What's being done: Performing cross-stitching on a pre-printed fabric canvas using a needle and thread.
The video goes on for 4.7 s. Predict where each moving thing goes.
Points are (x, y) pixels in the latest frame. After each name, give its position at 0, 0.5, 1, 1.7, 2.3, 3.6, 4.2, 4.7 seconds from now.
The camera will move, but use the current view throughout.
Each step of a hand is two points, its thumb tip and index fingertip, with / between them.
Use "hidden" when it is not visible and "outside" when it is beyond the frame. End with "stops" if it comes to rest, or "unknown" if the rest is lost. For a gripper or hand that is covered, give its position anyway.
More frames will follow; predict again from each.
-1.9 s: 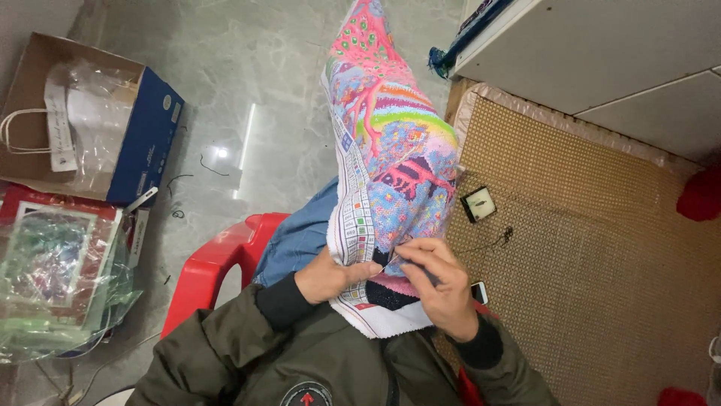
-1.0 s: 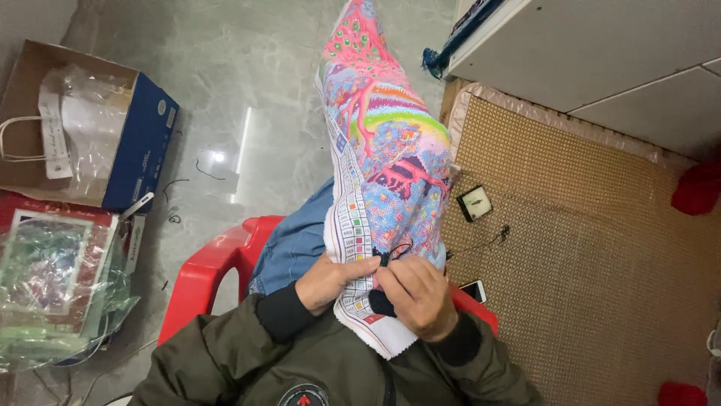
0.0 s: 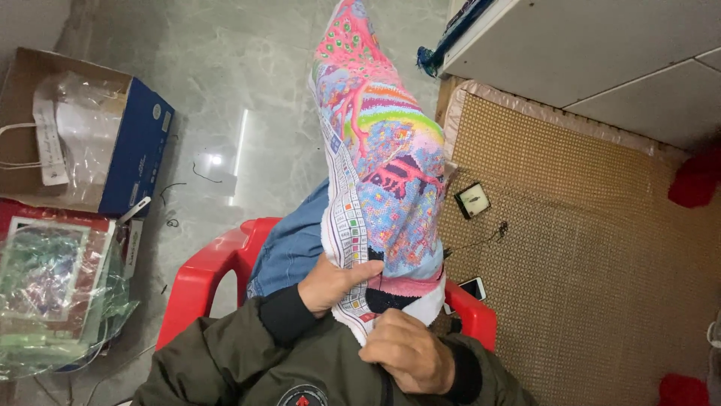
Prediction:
needle with black thread: (367, 342) (378, 356) (444, 268) (416, 279) (387, 267) (382, 268) (389, 265) (378, 270)
left hand: (383, 264)/(383, 239) (382, 259)/(377, 229) (372, 254)/(367, 223) (377, 268)/(373, 231) (376, 266)/(376, 237) (380, 254)/(375, 245) (380, 264)/(377, 237) (381, 280)/(383, 247)
right hand: (376, 358)/(363, 351) (383, 378)/(377, 371) (469, 270)/(473, 268) (437, 276)/(431, 271) (399, 270)/(391, 263) (393, 267)/(383, 266) (397, 265)/(392, 264) (384, 276)/(384, 272)

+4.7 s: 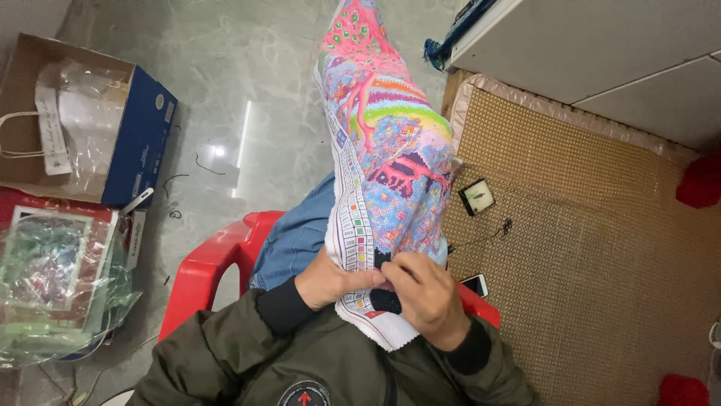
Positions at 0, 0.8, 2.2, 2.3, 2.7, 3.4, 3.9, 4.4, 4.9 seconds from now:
needle with black thread: (382, 266) (374, 275) (383, 247) (384, 248) (387, 255) (384, 257) (381, 262) (378, 257) (379, 254)
left hand: (384, 277)/(386, 243) (382, 277)/(379, 234) (388, 257)/(371, 231) (388, 260)/(374, 233) (385, 258)/(375, 237) (376, 264)/(378, 232) (376, 268)/(375, 235) (379, 254)/(367, 239) (376, 248)/(365, 236)
right hand: (388, 273)/(387, 269) (379, 277)/(383, 275) (396, 250)/(385, 245) (400, 251)/(387, 249) (400, 263)/(386, 259) (409, 263)/(389, 256) (402, 262)/(387, 262) (395, 253)/(379, 258) (388, 249)/(376, 256)

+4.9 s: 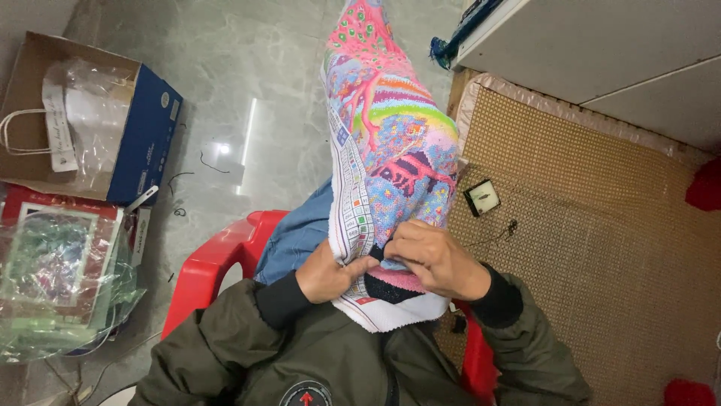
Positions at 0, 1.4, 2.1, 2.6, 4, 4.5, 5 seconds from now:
needle with black thread: (384, 254) (385, 259) (385, 274) (393, 354) (391, 265) (392, 295) (367, 269)
left hand: (381, 248)/(370, 235) (382, 256)/(390, 233) (381, 258)/(390, 240) (385, 279)/(393, 241) (377, 270)/(379, 239) (387, 257)/(382, 211) (348, 230)/(337, 241)
right hand: (393, 249)/(381, 256) (396, 275)/(387, 261) (385, 299)/(388, 299) (401, 383)/(395, 379) (405, 273)/(394, 268) (401, 299)/(395, 303) (374, 268)/(367, 274)

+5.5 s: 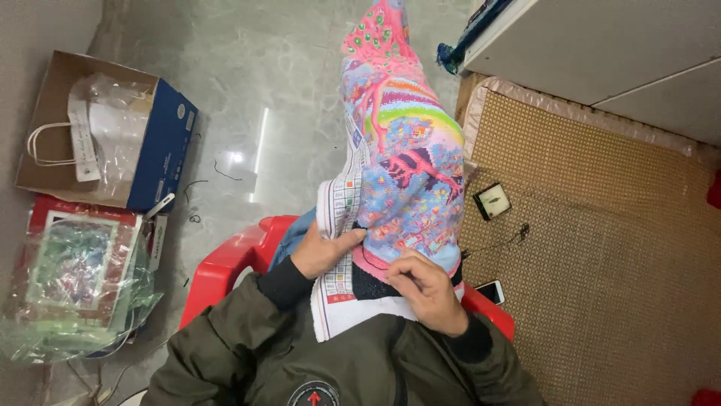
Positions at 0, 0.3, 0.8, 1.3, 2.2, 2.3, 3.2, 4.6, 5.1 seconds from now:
needle with black thread: (384, 277) (391, 277) (391, 269) (383, 267) (386, 264) (386, 264) (385, 262) (389, 263) (378, 265)
left hand: (372, 227)/(365, 203) (377, 242)/(379, 204) (376, 262)/(377, 223) (375, 264)/(378, 221) (376, 264)/(381, 240) (375, 263)/(378, 225) (376, 262)/(377, 264) (388, 262)/(382, 248) (383, 277)/(377, 208)
right hand: (390, 276)/(384, 277) (397, 279)/(394, 282) (404, 272)/(395, 272) (394, 271)/(389, 264) (405, 270)/(392, 261) (404, 271)/(392, 261) (405, 262)/(391, 257) (396, 260)/(392, 262) (392, 267)/(383, 265)

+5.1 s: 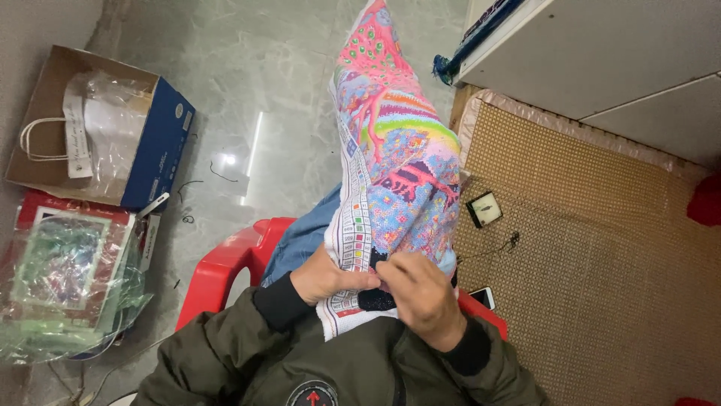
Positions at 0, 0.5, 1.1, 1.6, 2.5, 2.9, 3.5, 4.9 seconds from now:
needle with black thread: (376, 267) (372, 247) (422, 228) (396, 247) (386, 260) (385, 260) (382, 266) (380, 258)
left hand: (381, 280)/(376, 212) (385, 275)/(377, 249) (383, 273)/(375, 257) (392, 266)/(382, 244) (378, 267)/(384, 234) (376, 268)/(381, 232) (377, 268)/(382, 231) (379, 252)/(375, 246)
right hand: (391, 270)/(381, 267) (386, 240)/(381, 247) (443, 201)/(438, 202) (414, 249)/(404, 244) (407, 267)/(391, 261) (406, 269)/(389, 262) (404, 269)/(387, 262) (389, 255)/(377, 261)

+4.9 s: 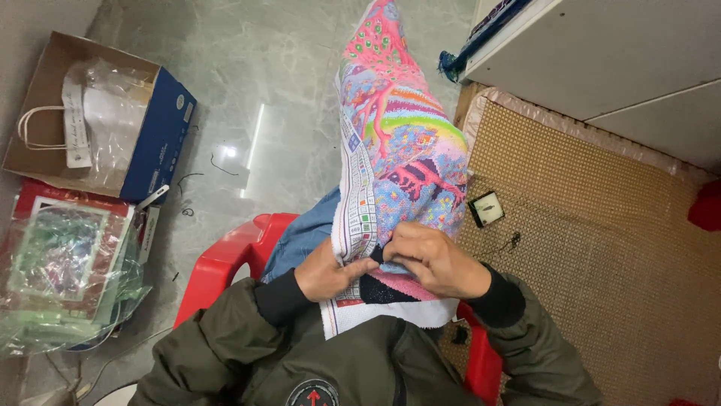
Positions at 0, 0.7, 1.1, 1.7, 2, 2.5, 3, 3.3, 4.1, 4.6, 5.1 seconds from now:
needle with black thread: (384, 257) (383, 258) (381, 265) (379, 282) (383, 286) (388, 330) (379, 342) (373, 341) (393, 271) stops
left hand: (384, 252)/(379, 245) (379, 260)/(386, 239) (378, 257)/(387, 243) (392, 258)/(382, 248) (379, 260)/(389, 245) (383, 265)/(390, 236) (383, 274)/(381, 270) (386, 273)/(382, 271) (383, 266)/(387, 241) (382, 268)/(385, 239) (381, 266)/(383, 233)
right hand: (393, 255)/(380, 261) (385, 276)/(383, 264) (381, 282)/(375, 275) (374, 285)/(378, 288) (395, 302)/(402, 312) (404, 360)/(401, 364) (383, 355)/(379, 351) (381, 347)/(372, 343) (409, 273)/(401, 264) (413, 276)/(398, 266) (405, 267)/(392, 269)

